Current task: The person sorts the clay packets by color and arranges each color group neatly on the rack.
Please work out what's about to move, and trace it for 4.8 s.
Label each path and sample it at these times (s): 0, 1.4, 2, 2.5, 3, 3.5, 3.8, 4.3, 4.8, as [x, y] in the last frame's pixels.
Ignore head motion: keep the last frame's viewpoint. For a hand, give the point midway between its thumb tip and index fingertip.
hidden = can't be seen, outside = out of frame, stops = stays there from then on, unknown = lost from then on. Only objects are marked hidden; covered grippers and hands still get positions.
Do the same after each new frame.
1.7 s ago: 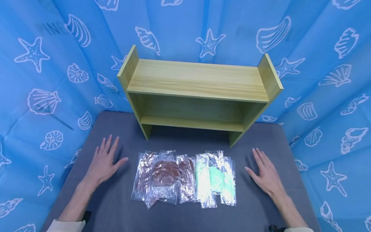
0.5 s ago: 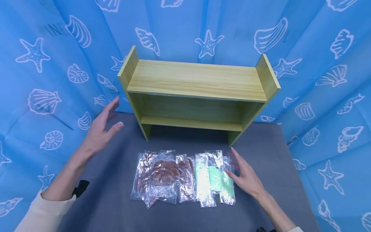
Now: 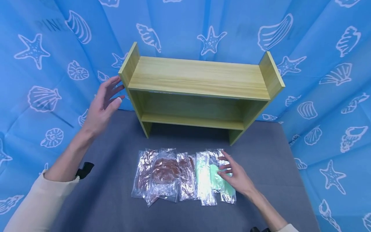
narrow green clay packet: [203, 173] [203, 173] [203, 172] [205, 167] [207, 159] [208, 154] [207, 150] [202, 136] [192, 115]
left hand: [123, 87] [131, 55] stops
right hand: [223, 162] [206, 170] [206, 170] [209, 163] [212, 155] [213, 152] [213, 147] [209, 133] [200, 110]

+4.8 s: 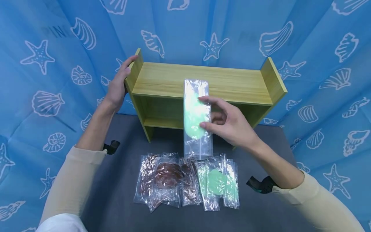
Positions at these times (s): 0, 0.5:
narrow green clay packet: [197, 119] [190, 99]
right hand: [205, 114] [196, 91]

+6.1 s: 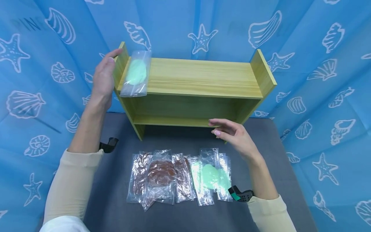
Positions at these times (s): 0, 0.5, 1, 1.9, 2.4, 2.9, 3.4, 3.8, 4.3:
right hand: [217, 127] [219, 142] [220, 155] [222, 169] [222, 173] [214, 173] [211, 173] [210, 175] [212, 172]

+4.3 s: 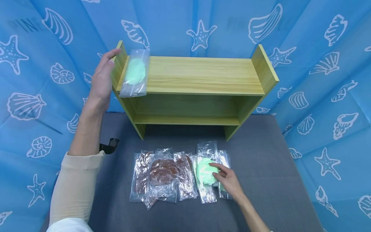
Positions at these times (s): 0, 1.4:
wide green clay packet: [208, 165] [214, 150]
right hand: [214, 170] [225, 161]

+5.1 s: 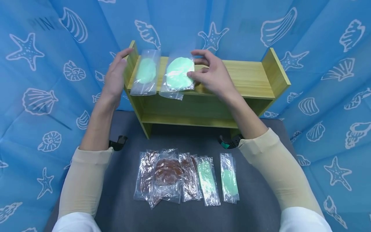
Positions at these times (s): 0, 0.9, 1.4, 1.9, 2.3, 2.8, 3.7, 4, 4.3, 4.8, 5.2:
wide green clay packet: [179, 70] [169, 73] stops
right hand: [193, 63] [184, 73] [186, 74] [205, 78] [219, 91] [229, 118] [233, 153] [234, 157] [235, 163] [237, 170] [239, 174]

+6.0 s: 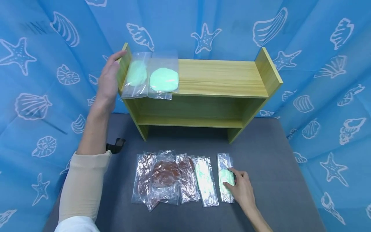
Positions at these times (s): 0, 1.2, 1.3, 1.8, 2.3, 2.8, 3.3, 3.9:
narrow green clay packet: [226, 177] [223, 167] [223, 166] [219, 160] [221, 151] [219, 139] [222, 113] [214, 84]
right hand: [230, 176] [229, 166] [229, 165] [226, 160] [230, 152] [230, 140] [233, 116] [223, 82]

